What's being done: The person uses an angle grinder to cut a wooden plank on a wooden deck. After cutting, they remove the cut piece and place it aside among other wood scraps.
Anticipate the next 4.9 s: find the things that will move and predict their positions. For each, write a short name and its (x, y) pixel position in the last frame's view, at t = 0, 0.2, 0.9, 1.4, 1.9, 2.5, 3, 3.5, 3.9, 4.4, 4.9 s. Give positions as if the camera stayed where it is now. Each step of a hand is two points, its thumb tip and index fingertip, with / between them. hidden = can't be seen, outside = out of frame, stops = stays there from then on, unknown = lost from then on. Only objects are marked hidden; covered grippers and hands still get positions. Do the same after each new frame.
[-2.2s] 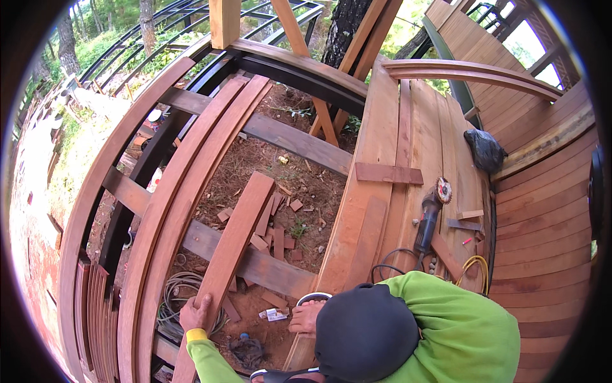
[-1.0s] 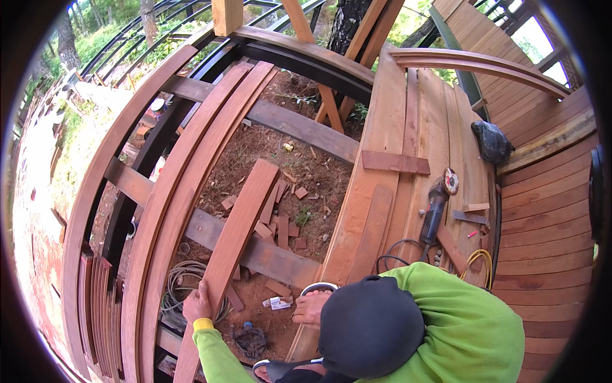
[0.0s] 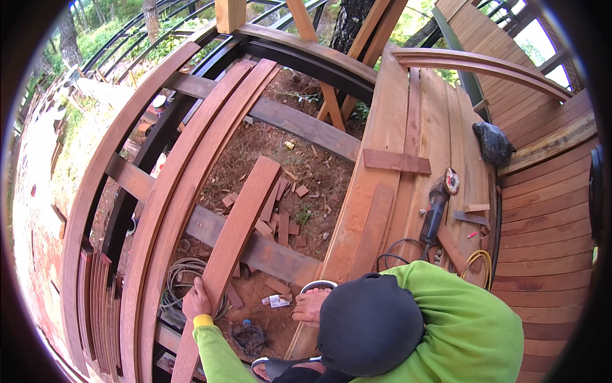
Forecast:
reddish-brown wooden plank: (228, 250) (228, 251) (222, 262) (222, 263) (221, 263) (221, 264) (221, 264) (221, 264) (222, 264) (219, 265) (228, 238)
left hand: (197, 278)/(200, 291) (199, 276)/(201, 289) (199, 276)/(201, 289) (199, 276)/(201, 289) (199, 276)/(202, 290) (199, 275)/(202, 289) (199, 276)/(202, 289) (199, 275)/(202, 289) (199, 275)/(202, 289) (199, 276)/(200, 287) (236, 268)/(209, 235)

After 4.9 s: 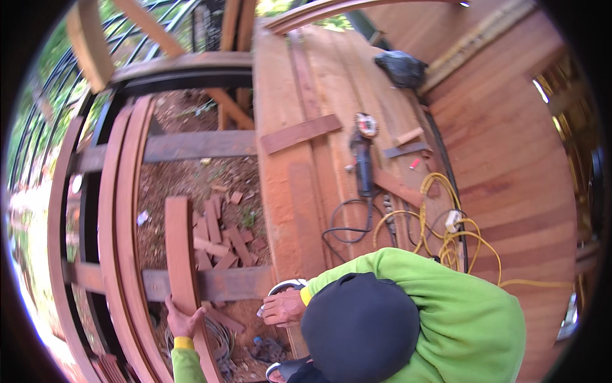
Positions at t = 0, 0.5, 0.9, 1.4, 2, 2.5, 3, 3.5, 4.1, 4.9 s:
reddish-brown wooden plank: (184, 287) (176, 273) (179, 269) (176, 265) (174, 267) (176, 268) (175, 267) (183, 283) (179, 304) (173, 309)
left hand: (204, 310)/(169, 293) (193, 299)/(169, 282) (196, 300)/(169, 284) (196, 303)/(167, 288) (196, 307)/(167, 293) (199, 311)/(168, 300) (199, 311)/(169, 300) (203, 311)/(179, 303) (195, 319)/(170, 314) (181, 319)/(163, 316)
right hand: (280, 325)/(269, 320) (279, 307)/(266, 297) (278, 299)/(267, 288) (279, 295)/(268, 284) (281, 295)/(270, 284) (284, 295)/(273, 285) (282, 295)/(272, 285) (287, 301)/(277, 291) (314, 286)/(306, 279) (423, 294)/(425, 290)

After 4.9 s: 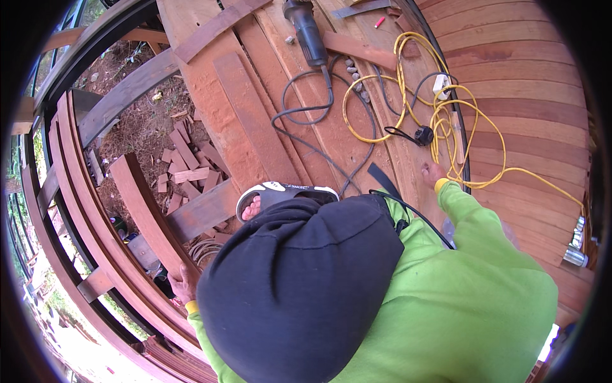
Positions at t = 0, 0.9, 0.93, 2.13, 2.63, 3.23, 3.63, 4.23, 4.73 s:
reddish-brown wooden plank: (174, 259) (176, 262) (176, 263) (178, 276) (159, 271) (208, 316) stops
left hand: (183, 265)/(170, 270) (186, 272)/(177, 273) (187, 272)/(176, 273) (205, 283)/(175, 288) (198, 285)/(164, 296) (174, 259)/(140, 276) (189, 303)/(152, 329) (344, 292)/(320, 298) (341, 314)/(323, 301)
right hand: (420, 169)/(422, 165) (419, 139)/(426, 126) (419, 138)/(427, 125) (395, 83)/(402, 70) (391, 85)/(400, 70) (390, 91)/(400, 72) (387, 84)/(393, 69) (263, 224)/(248, 216) (245, 85)/(235, 90)

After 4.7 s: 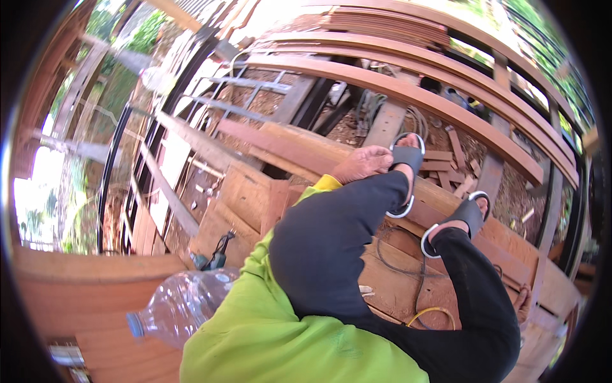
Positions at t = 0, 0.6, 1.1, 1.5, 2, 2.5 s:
left hand: (384, 160)/(389, 162) (322, 257)/(356, 217) (338, 218)/(373, 199) (327, 211)/(360, 195) (333, 301)/(339, 224) (296, 254)/(316, 207)
right hand: (526, 272)/(525, 266) (503, 227)/(497, 212) (480, 244)/(476, 230) (479, 242)/(478, 229) (480, 244)/(481, 232) (479, 247)/(478, 239)

